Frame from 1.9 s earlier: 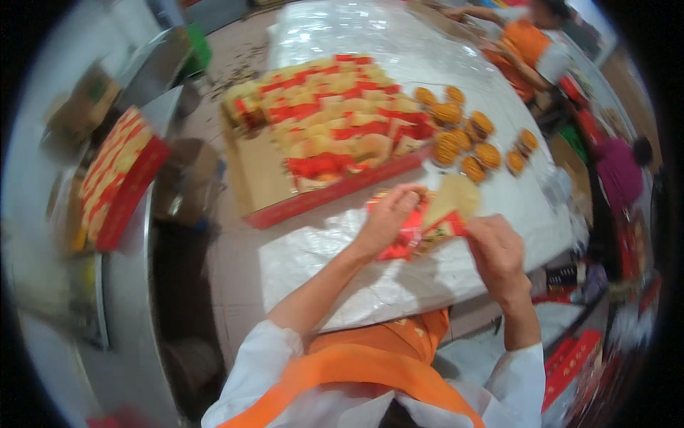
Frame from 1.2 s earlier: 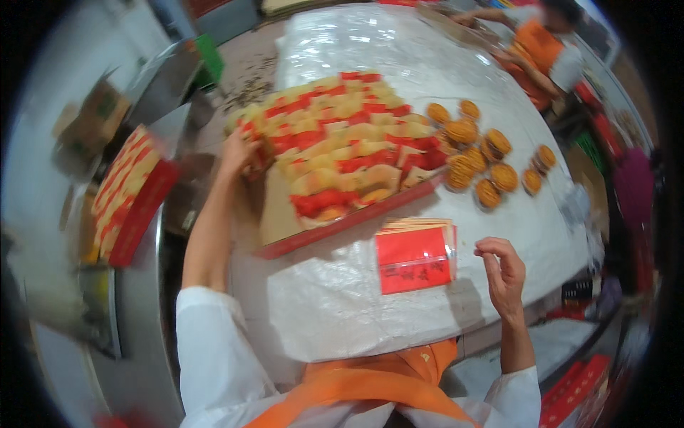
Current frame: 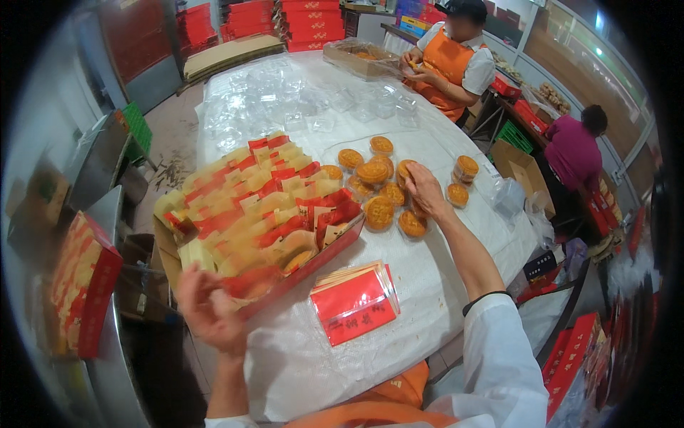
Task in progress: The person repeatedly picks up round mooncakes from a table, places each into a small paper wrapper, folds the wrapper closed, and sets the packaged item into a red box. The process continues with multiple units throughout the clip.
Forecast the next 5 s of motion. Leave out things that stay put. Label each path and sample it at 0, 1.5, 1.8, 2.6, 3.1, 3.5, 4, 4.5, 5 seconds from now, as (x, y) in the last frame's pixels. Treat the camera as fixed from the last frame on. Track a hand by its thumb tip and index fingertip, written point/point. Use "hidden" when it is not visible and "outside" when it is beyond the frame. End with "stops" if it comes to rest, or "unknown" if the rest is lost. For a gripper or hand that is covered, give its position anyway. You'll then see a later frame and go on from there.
mooncake in yellow and red wrapper: (182, 227) (188, 222) (186, 224) (194, 235) (183, 240) stops
round mooncake in clear tray: (407, 172) (434, 156) (438, 157) (428, 168) (366, 283) (394, 302) (424, 288) (393, 295) (394, 294)
left hand: (213, 290)/(192, 270) (167, 195)/(163, 202) (178, 219)/(174, 212) (180, 221)/(167, 200) (367, 287)/(342, 256) (383, 292)/(372, 277) (361, 307)/(359, 302) (358, 311)/(357, 304) (362, 314)/(363, 305)
right hand: (407, 180)/(409, 163) (448, 144)/(445, 143) (457, 146)/(450, 146) (452, 155)/(441, 153) (397, 255)/(375, 250) (409, 292)/(402, 280) (438, 279)/(429, 272) (403, 281)/(399, 275) (404, 280)/(401, 271)

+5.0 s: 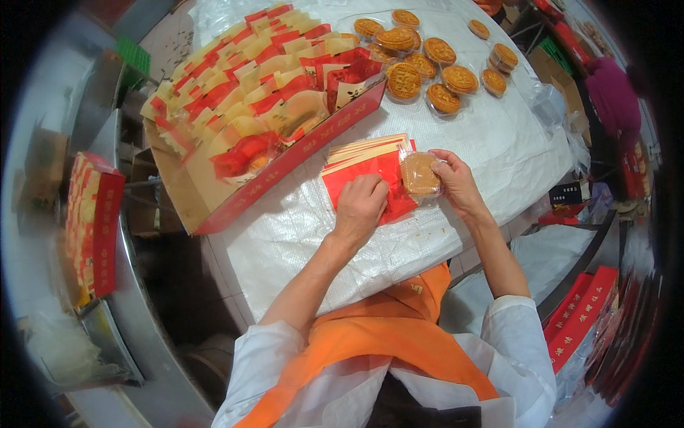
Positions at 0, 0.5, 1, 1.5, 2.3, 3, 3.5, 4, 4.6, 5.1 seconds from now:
round mooncake in clear tray: (421, 173) (423, 174) (413, 184) (392, 204) (183, 130) (201, 130) (202, 126) (194, 118) hidden hidden
red mooncake wrapper: (372, 189) (381, 190) (386, 193) (400, 192) (168, 127) (191, 132) (189, 131) (183, 120) (163, 127) (164, 131)
left hand: (382, 197)/(384, 186) (392, 195)/(396, 183) (383, 176)/(383, 173) (369, 164)/(381, 156) (170, 134)/(158, 124) (184, 139)/(176, 119) (183, 129)/(180, 125) (174, 124)/(172, 119) (189, 137)/(188, 119) (189, 138)/(192, 133)
right hand: (431, 162)/(428, 152) (426, 161)/(426, 149) (417, 184)/(417, 168) (432, 208)/(432, 205) (436, 161)/(432, 154) (423, 170)/(418, 167) (415, 181)/(412, 177) (416, 192)/(414, 187) (425, 191)/(422, 186) (467, 109)/(463, 88)

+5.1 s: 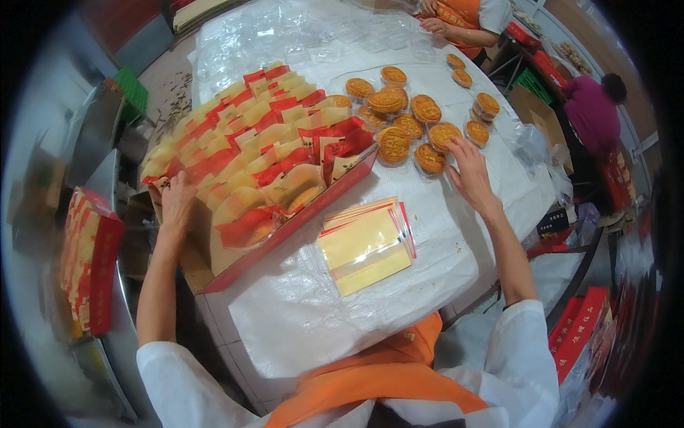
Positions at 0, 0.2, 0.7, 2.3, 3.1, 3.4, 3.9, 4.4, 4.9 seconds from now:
red mooncake wrapper: (164, 184) (166, 183) (176, 192) (176, 192) (176, 192) (176, 192) (176, 192) hidden hidden
round mooncake in clear tray: (444, 136) (442, 137) (452, 135) (408, 240) (401, 265) (396, 280) (271, 242) hidden hidden
yellow and red mooncake wrapper: (364, 251) (364, 251) (364, 251) (363, 249) (388, 263) (385, 266) (264, 218) (169, 179) (170, 182)
left hand: (188, 194)/(191, 188) (181, 203)/(185, 184) (265, 277)/(262, 263) (371, 252)/(372, 249) (385, 252)/(384, 248) (370, 243)/(378, 236) (288, 257)/(265, 222) (186, 202)/(171, 177) (174, 209)/(158, 176)
right hand: (452, 166)/(448, 146) (457, 151)/(445, 130) (456, 147)/(458, 126) (418, 232)/(416, 226) (413, 273)/(412, 241) (425, 279)/(421, 275) (456, 252)/(460, 248) (439, 201)/(435, 198) (391, 166)/(389, 121)

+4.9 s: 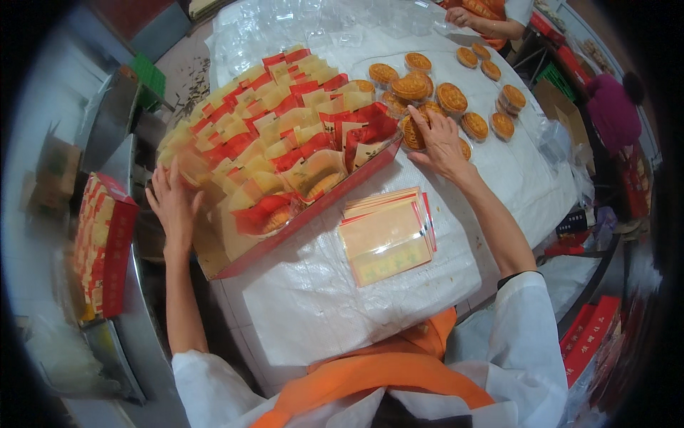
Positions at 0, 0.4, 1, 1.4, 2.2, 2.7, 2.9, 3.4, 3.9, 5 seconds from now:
yellow and red mooncake wrapper: (186, 166) (195, 180) (195, 180) (195, 180) (195, 180) (195, 180) (195, 180) (195, 180) hidden hidden
round mooncake in clear tray: (415, 131) (441, 167) (432, 269) (466, 221) (436, 233) (418, 227) (423, 255) (412, 263) hidden hidden
yellow and red mooncake wrapper: (387, 242) (387, 242) (387, 242) (385, 237) (394, 245) (400, 246) (403, 262) (405, 250) (196, 189) (200, 194)
round mooncake in clear tray: (462, 150) (462, 150) (462, 150) (462, 150) (462, 150) (462, 150) (462, 150) (462, 150) (462, 150) (443, 228)
left hand: (191, 193)/(174, 160) (324, 258)/(306, 222) (422, 250)/(426, 243) (400, 244)/(398, 232) (396, 244)/(399, 238) (386, 232)/(387, 230) (389, 235)/(393, 236) (386, 281)/(379, 244) (207, 199)/(196, 179) (420, 250)/(402, 207)
right hand: (414, 155)/(414, 108) (440, 194)/(448, 132) (447, 268)/(440, 263) (469, 227)/(475, 208) (433, 229)/(434, 215) (439, 253)/(444, 221) (442, 269)/(439, 259) (441, 286)/(436, 285) (463, 220)/(459, 214) (476, 207)/(447, 198)

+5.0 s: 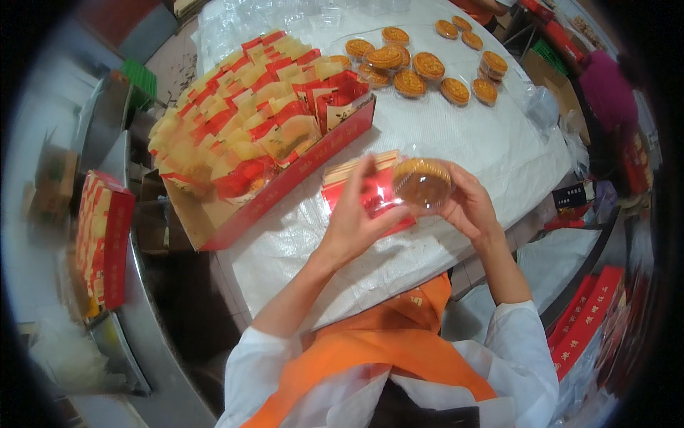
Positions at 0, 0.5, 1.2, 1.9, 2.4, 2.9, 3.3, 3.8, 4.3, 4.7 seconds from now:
round mooncake in clear tray: (421, 184) (427, 200) (442, 191) (414, 194) (418, 197) (417, 205) (388, 182) (389, 206) (385, 197) (375, 193)
red mooncake wrapper: (366, 203) (366, 203) (369, 203) (369, 207) (370, 210) (380, 212) (368, 210) (381, 240) (375, 221) (370, 220)
left hand: (397, 206)/(376, 164) (415, 215)/(403, 190) (388, 209)/(385, 205) (379, 206)/(379, 201) (388, 210)/(391, 201) (392, 213)/(394, 203) (360, 188)/(363, 188) (364, 194)/(371, 193) (359, 184)/(368, 181) (353, 171)/(369, 170)
right hand: (455, 162)/(424, 156) (444, 196)/(435, 183) (456, 187)/(449, 183) (426, 179)/(427, 167) (419, 185)/(419, 171) (414, 187)/(421, 176) (415, 204)/(416, 181) (418, 221)/(415, 211) (424, 207)/(419, 207) (411, 207)/(405, 202)

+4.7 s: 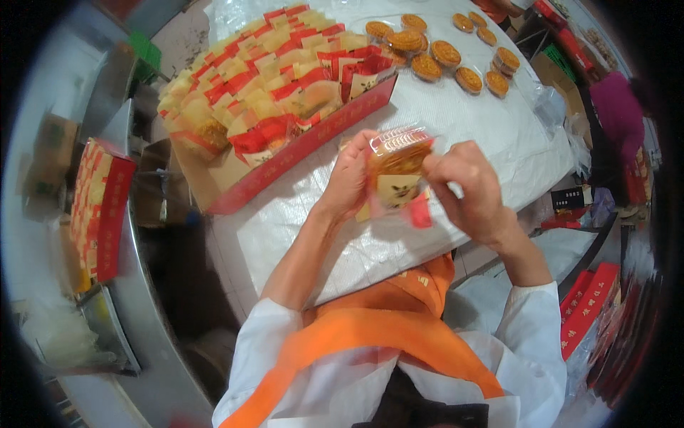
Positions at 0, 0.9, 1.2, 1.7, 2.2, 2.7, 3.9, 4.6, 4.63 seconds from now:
round mooncake in clear tray: (400, 158) (412, 191) (410, 183) (415, 186) (407, 242) (396, 266) (405, 236) (401, 221) (403, 220)
red mooncake wrapper: (399, 180) (409, 214) (405, 207) (416, 210) (400, 264) (379, 283) (407, 229) (400, 214) (400, 214)
left hand: (377, 136)/(391, 138) (393, 166)/(401, 153) (387, 157)/(383, 134) (388, 189)/(391, 172) (377, 221)/(380, 218) (364, 233)/(368, 228) (389, 225)/(396, 221) (389, 164)/(392, 159) (394, 163)/(396, 157)
right hand: (434, 174)/(434, 165) (435, 177)/(435, 151) (411, 194)/(412, 142) (429, 184)/(429, 143) (416, 246)/(407, 204) (421, 259)/(415, 240) (447, 224)/(449, 218) (423, 210)/(414, 162) (419, 211)/(411, 163)

